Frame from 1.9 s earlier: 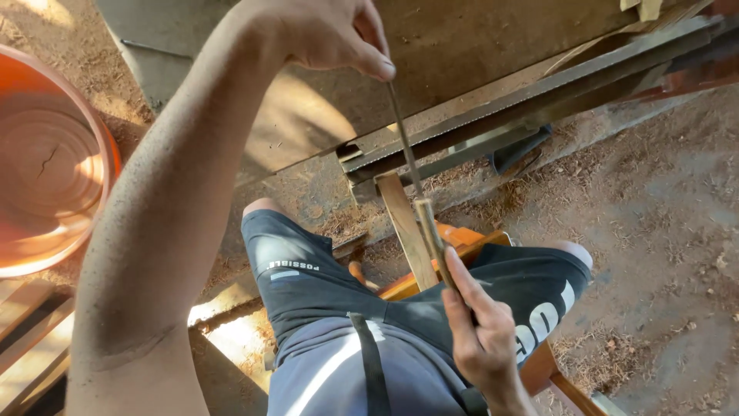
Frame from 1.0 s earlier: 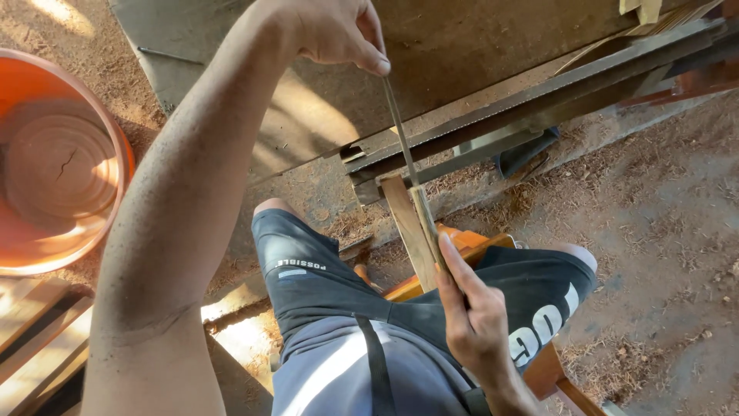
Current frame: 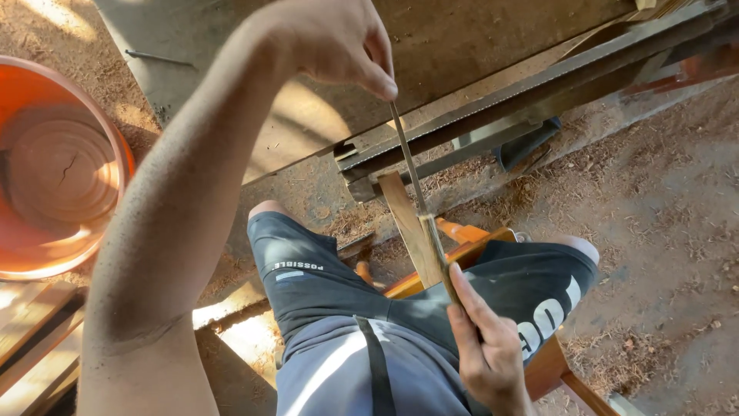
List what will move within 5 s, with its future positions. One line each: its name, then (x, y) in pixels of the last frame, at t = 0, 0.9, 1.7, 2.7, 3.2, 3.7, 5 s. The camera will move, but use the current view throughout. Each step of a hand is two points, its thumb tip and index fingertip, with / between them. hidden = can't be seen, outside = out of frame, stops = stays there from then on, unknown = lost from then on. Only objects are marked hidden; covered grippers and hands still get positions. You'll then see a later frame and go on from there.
metal file with wooden handle: (425, 216) (425, 220) (421, 188) (496, 242) (519, 240) (510, 246) (490, 236)
left hand: (393, 94)/(389, 83) (391, 95)/(386, 83) (387, 47)/(381, 37) (417, 186)/(406, 136) (424, 225)/(422, 215) (386, 161)/(317, 135) (349, 117)/(290, 100)
right hand: (455, 308)/(458, 268) (456, 310)/(459, 270) (451, 282)/(457, 242) (508, 330)/(515, 294) (521, 326)/(527, 292) (513, 323)/(520, 292) (492, 305)/(498, 275)

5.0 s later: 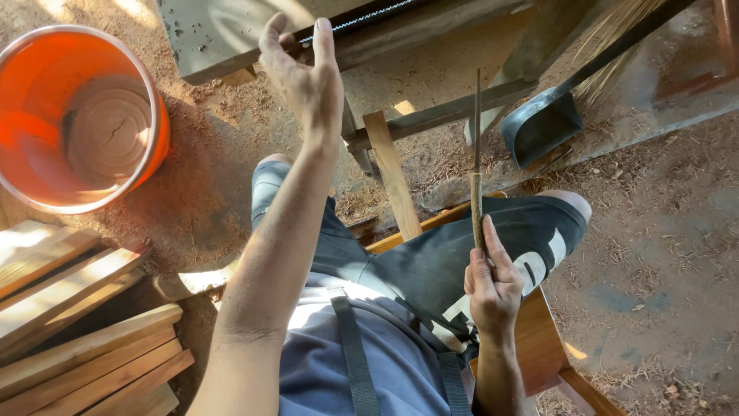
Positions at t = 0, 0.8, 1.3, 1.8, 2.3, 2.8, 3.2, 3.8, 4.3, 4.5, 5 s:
metal file with wooden handle: (476, 174) (441, 190) (487, 189) (494, 182) (497, 196) (493, 211) (492, 211) (496, 216) (485, 219) (483, 218) (481, 214)
left hand: (324, 23)/(280, 12) (345, 118)/(314, 72) (399, 101)/(373, 52) (397, 105)/(378, 56) (423, 130)/(416, 101) (483, 172)/(490, 170) (481, 176)/(489, 176) (470, 184)/(482, 183) (468, 184)/(472, 187) (468, 182)/(467, 184) (468, 174)/(461, 178)
right hand: (476, 252)/(485, 220) (442, 270)/(447, 241) (481, 272)/(490, 237) (510, 265)/(490, 255) (509, 279)/(495, 242) (509, 297)/(496, 258) (501, 294)/(511, 259) (521, 304)/(518, 256) (506, 295)/(516, 258) (499, 296)/(507, 259) (509, 281)/(489, 251)

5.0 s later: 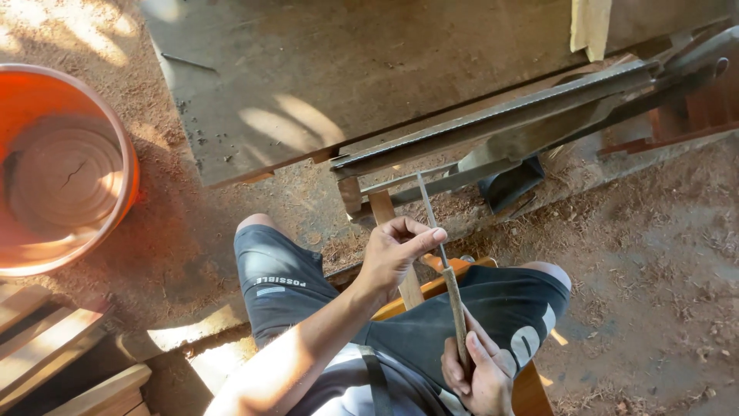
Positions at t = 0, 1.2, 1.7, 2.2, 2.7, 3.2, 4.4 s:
metal file with wooden handle: (448, 269) (414, 223) (400, 225) (406, 228) (403, 231) (400, 219) (405, 241)
left hand: (438, 234)/(430, 235) (379, 113)/(376, 109) (368, 123)/(367, 116) (374, 125)/(372, 119) (373, 127)/(368, 122) (368, 110)/(367, 102) (372, 129)/(371, 125)
right hand: (474, 333)/(453, 299) (423, 291)/(434, 251) (410, 296)/(422, 255) (415, 310)/(433, 264) (416, 316)/(429, 272) (412, 305)/(426, 261) (420, 329)/(432, 283)

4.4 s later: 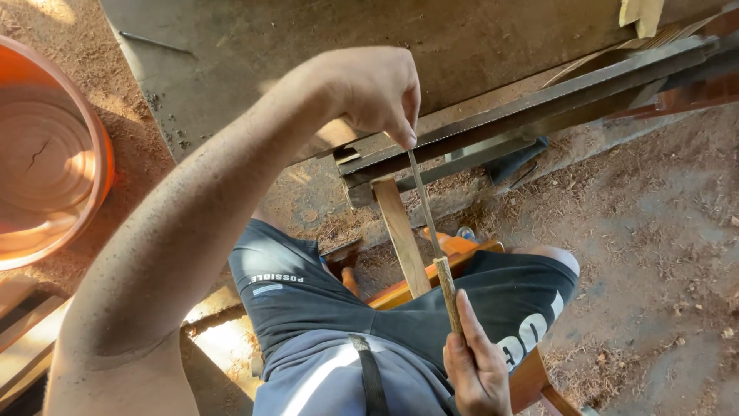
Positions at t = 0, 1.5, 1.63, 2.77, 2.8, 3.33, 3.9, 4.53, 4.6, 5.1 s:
metal file with wooden handle: (441, 259) (423, 185) (454, 204) (435, 249) (435, 249) (433, 244) (432, 235) (431, 229) (427, 241) (431, 254)
left hand: (410, 143)/(407, 136) (398, 67)/(389, 52) (432, 47)/(419, 33) (413, 114)/(407, 105) (416, 119)/(408, 111) (407, 131)/(402, 122) (404, 120)/(400, 105) (405, 103)/(400, 90) (398, 118)/(393, 106) (401, 138)/(395, 129)
right hand: (452, 340)/(462, 293) (436, 274)/(448, 228) (451, 295)/(469, 246) (449, 329)/(457, 285) (448, 328)/(456, 285) (445, 324)/(456, 279) (444, 318)/(455, 273) (441, 316)/(454, 268) (441, 324)/(453, 277) (445, 337)/(456, 291)

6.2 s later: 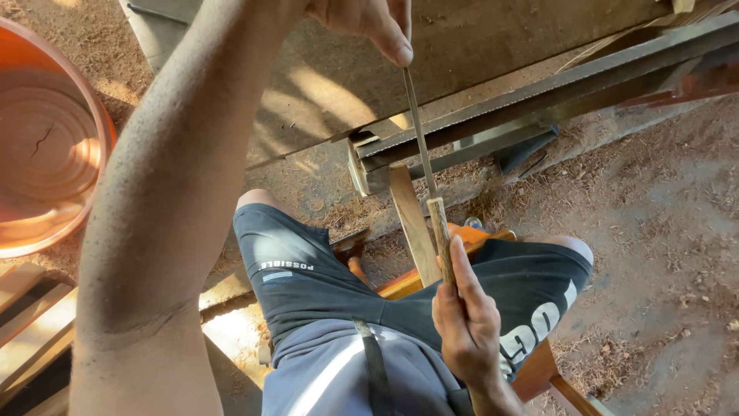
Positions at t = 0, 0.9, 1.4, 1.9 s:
metal file with wooden handle: (434, 199) (430, 210) (501, 228) (489, 252)
left hand: (405, 62)/(400, 41) (405, 87)/(401, 71) (433, 41)/(416, 29) (410, 179)/(408, 147)
right hand: (442, 287)/(455, 239) (437, 296)/(449, 248) (490, 315)/(511, 271) (493, 332)/(505, 291)

